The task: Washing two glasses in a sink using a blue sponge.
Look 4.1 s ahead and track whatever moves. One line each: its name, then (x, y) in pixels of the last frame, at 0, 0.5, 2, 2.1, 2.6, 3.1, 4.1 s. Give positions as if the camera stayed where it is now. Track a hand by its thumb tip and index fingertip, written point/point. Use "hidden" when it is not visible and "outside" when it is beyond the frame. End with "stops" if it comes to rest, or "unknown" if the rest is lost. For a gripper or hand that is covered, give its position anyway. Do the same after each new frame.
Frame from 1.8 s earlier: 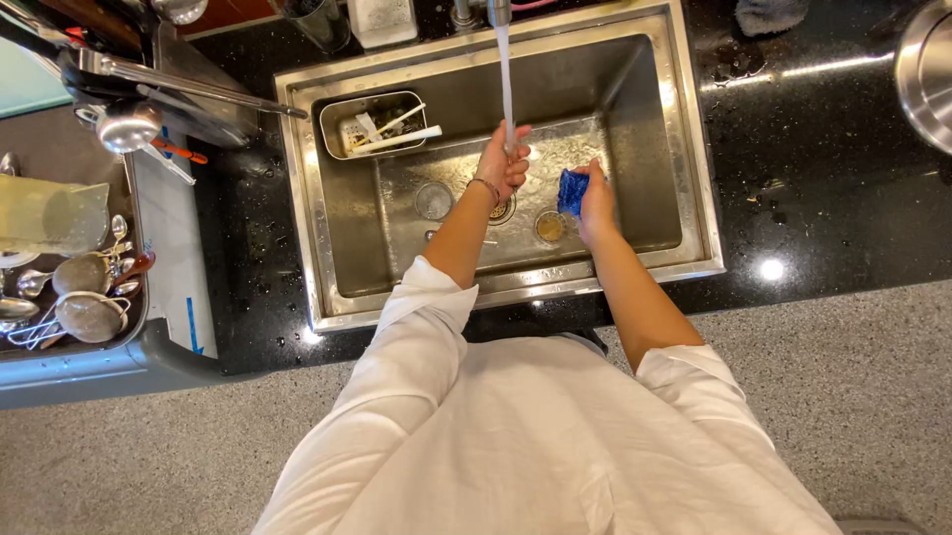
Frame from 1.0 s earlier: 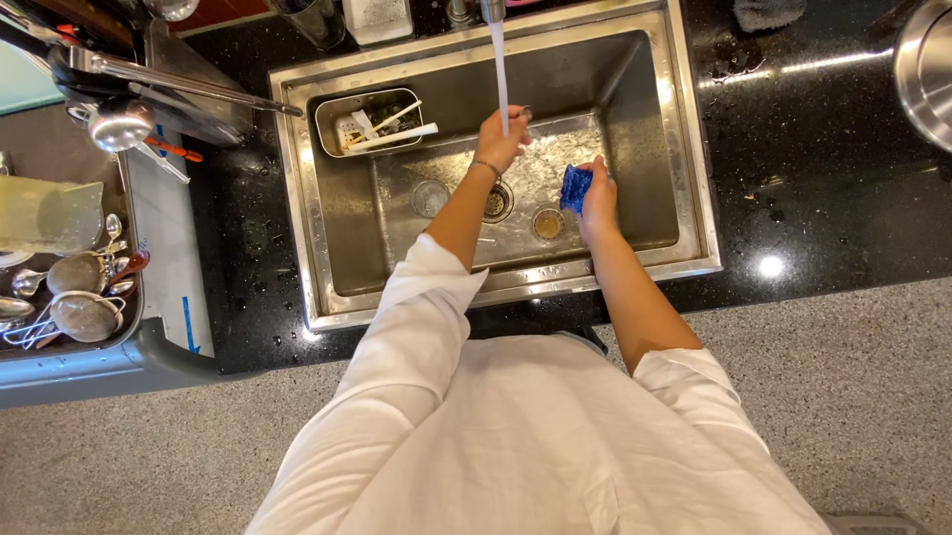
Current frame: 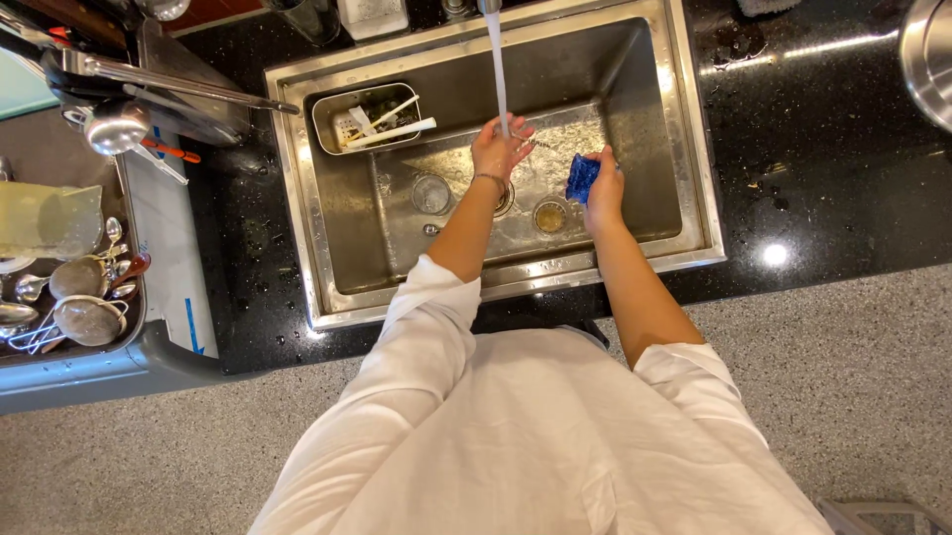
blue sponge: (582, 178) (579, 175) (534, 213) (507, 209) (390, 216) (487, 188) (627, 209)
small metal spoon: (533, 141) (517, 164) (430, 204) (417, 212) hidden hidden hidden
left hand: (509, 125)/(510, 114) (505, 147)/(513, 136) (436, 205)/(433, 199) (420, 216)/(416, 207) (56, 226)/(41, 204) (319, 182)/(320, 205) (528, 241)/(569, 208)
right hand: (609, 146)/(588, 160) (605, 144)/(587, 158) (526, 189)/(527, 201) (499, 182)/(499, 195) (374, 191)/(380, 204) (494, 155)/(482, 169) (649, 183)/(632, 188)

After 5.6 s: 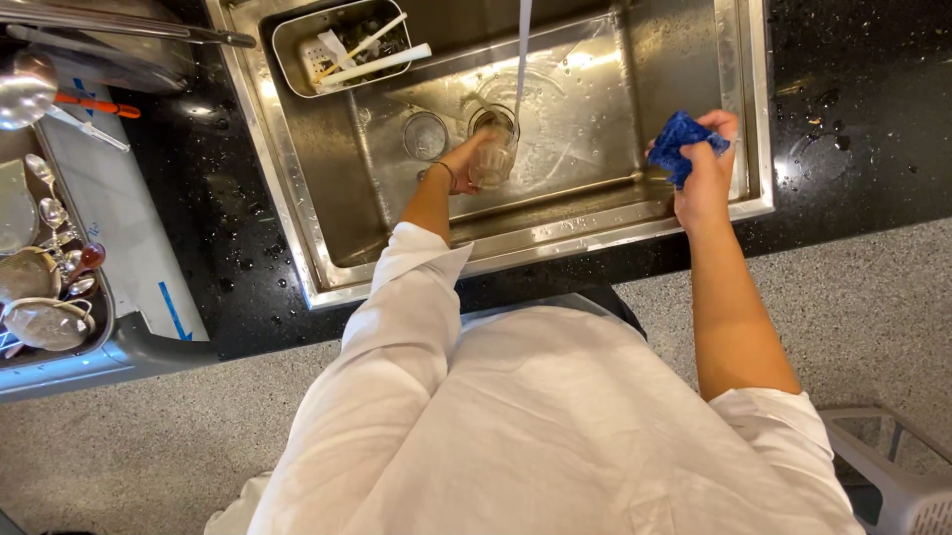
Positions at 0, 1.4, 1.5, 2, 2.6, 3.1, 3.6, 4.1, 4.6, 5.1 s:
blue sponge: (681, 146) (487, 155) (484, 183) (499, 162) (492, 138) (501, 136) (481, 144) (472, 145) (482, 139) (488, 142)
clear faceted drinking glass: (492, 158) (498, 131) (495, 149) (498, 126) (487, 124) (464, 126) (477, 108) (452, 145) (464, 121) (472, 128)
left hand: (494, 134)/(499, 154) (464, 97)/(480, 111) (473, 109)/(491, 129) (473, 98)/(500, 131) (450, 109)/(463, 97) (456, 125)/(432, 92) (428, 95)/(470, 131) (428, 147)/(415, 107) (406, 105)/(457, 127) (432, 109)/(445, 98)
right hand: (687, 144)/(700, 117) (505, 125)/(495, 163) (466, 188)/(477, 163) (465, 162)/(498, 162) (503, 90)/(494, 121) (528, 75)/(474, 109) (445, 162)/(479, 138) (439, 155)/(453, 142) (458, 129)/(466, 136) (452, 138)/(466, 135)

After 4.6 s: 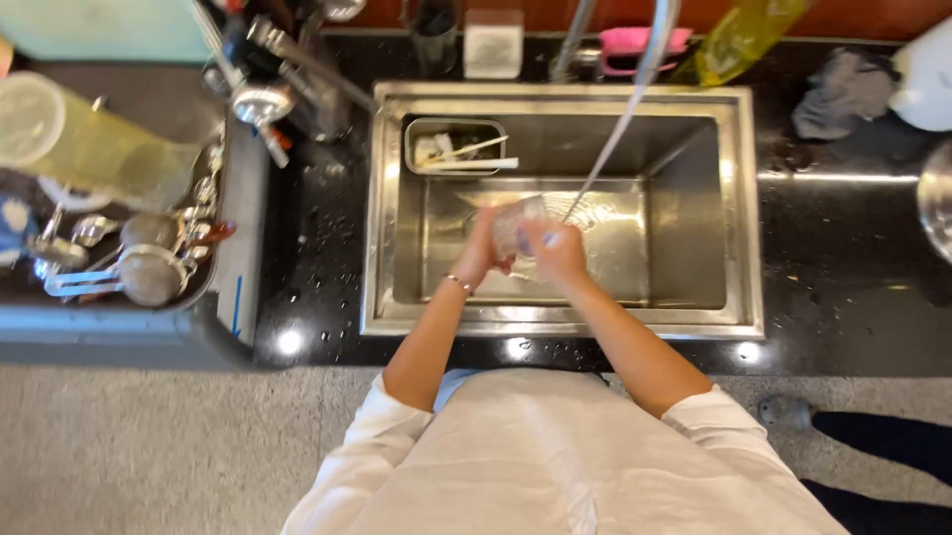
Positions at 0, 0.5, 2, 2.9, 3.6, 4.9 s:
blue sponge: (538, 238) (544, 241) (540, 248) (589, 247) (580, 239) (577, 239)
clear faceted drinking glass: (519, 223) (529, 229) (525, 220) (570, 217) (576, 207) (563, 209)
left hand: (485, 200)/(515, 226) (508, 207)/(516, 202) (491, 194)/(512, 204) (556, 183)/(580, 202) (557, 164)/(588, 195) (536, 196)/(548, 235)
right hand: (523, 226)/(525, 233) (519, 231)/(526, 232) (519, 236)/(520, 235) (569, 233)/(567, 226) (562, 231)/(564, 235) (561, 221)/(561, 217)

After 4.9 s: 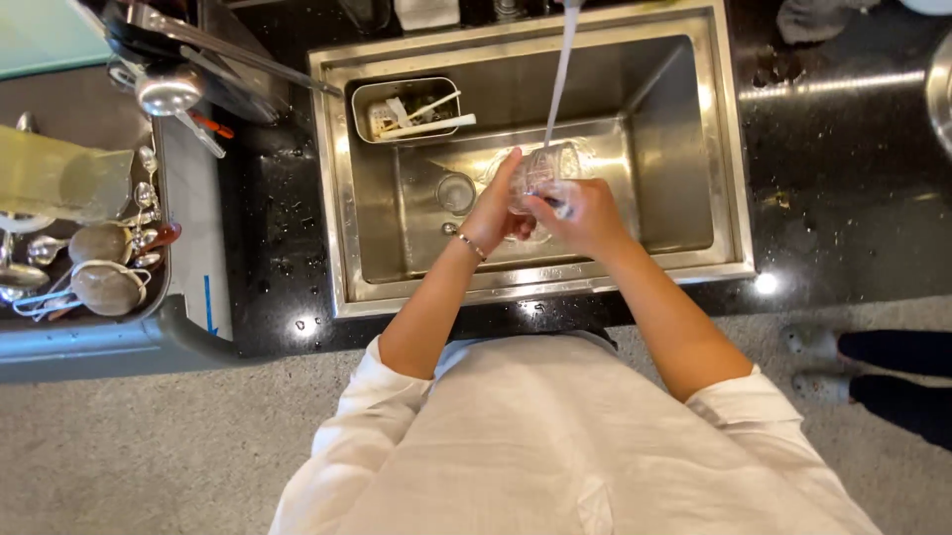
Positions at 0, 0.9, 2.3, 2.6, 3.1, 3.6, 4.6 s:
blue sponge: (556, 207) (574, 168) (622, 204) stops
clear faceted drinking glass: (544, 174) (547, 156) (531, 170) (530, 170) (553, 137) (547, 112) (555, 134)
left hand: (513, 164)/(533, 203) (550, 157)/(540, 133) (506, 150)/(528, 173) (511, 158)/(544, 176) (537, 111)/(588, 134) (515, 88)/(549, 88) (531, 117)/(557, 119)
right hand: (535, 190)/(538, 185) (596, 136)/(576, 162) (614, 196)/(625, 183) (616, 195)/(626, 181) (609, 197)/(621, 185) (604, 199)/(614, 188) (614, 195)/(617, 187)

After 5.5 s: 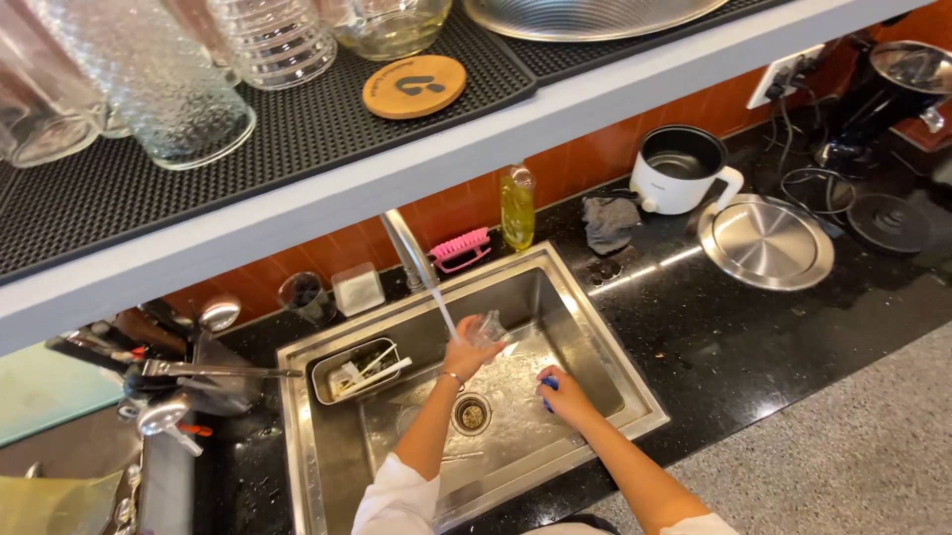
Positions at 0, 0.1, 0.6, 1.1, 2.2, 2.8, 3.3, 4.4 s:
blue sponge: (549, 389) (548, 388) (549, 388) (544, 404) (544, 407) (544, 411) (542, 412) (550, 413)
clear faceted drinking glass: (486, 331) (482, 332) (465, 365) (461, 365) (476, 358) (470, 374) hidden (512, 435)
left hand: (503, 344)/(482, 320) (497, 343)/(473, 316) (437, 345)/(472, 352) (485, 384)/(454, 344) (460, 329)/(468, 337) (442, 352)/(470, 348) (508, 445)/(485, 415) (427, 448)/(418, 439)
right hand: (538, 389)/(539, 383) (537, 387)/(538, 381) (541, 393)/(540, 389) (535, 404)/(533, 397) (534, 407)/(533, 399) (533, 409)/(533, 399) (532, 416)/(533, 407) (539, 412)/(540, 405)

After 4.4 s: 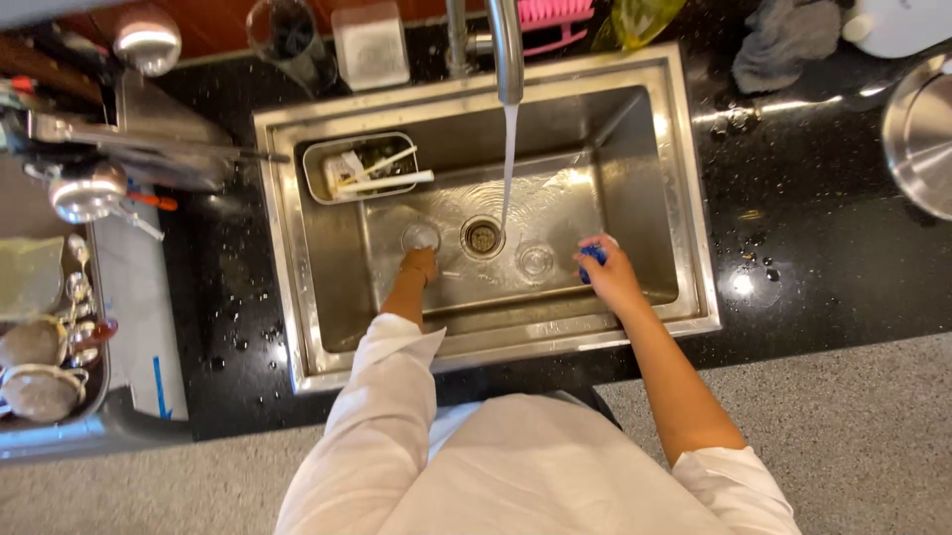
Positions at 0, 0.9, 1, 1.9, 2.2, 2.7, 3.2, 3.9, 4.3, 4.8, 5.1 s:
blue sponge: (591, 260) (582, 258) (583, 257) (582, 251) (584, 252) (582, 256) (580, 252) (579, 250) (582, 230) (503, 246) (493, 250)
clear drinking glass: (421, 239) (501, 220) (503, 226) (478, 231) (503, 224) (520, 192) (508, 203) (495, 226) (482, 251) (470, 264) (466, 261)
left hand: (441, 251)/(433, 239) (509, 214)/(503, 215) (505, 221)/(504, 225) (448, 198)/(487, 199) (488, 197)/(508, 207) (544, 187)/(501, 161) (505, 184)/(502, 164) (489, 188)/(499, 188) (481, 211)/(485, 220) (489, 228)/(495, 224) (487, 227)/(486, 218)
right hand: (578, 256)/(582, 247) (572, 254)/(573, 246) (569, 254)/(572, 246) (590, 235)/(584, 224) (591, 238)/(586, 228) (584, 246)/(584, 237) (577, 244)/(574, 234) (575, 240)/(570, 233) (583, 219)/(585, 216) (504, 237)/(503, 237) (499, 227)/(488, 225)

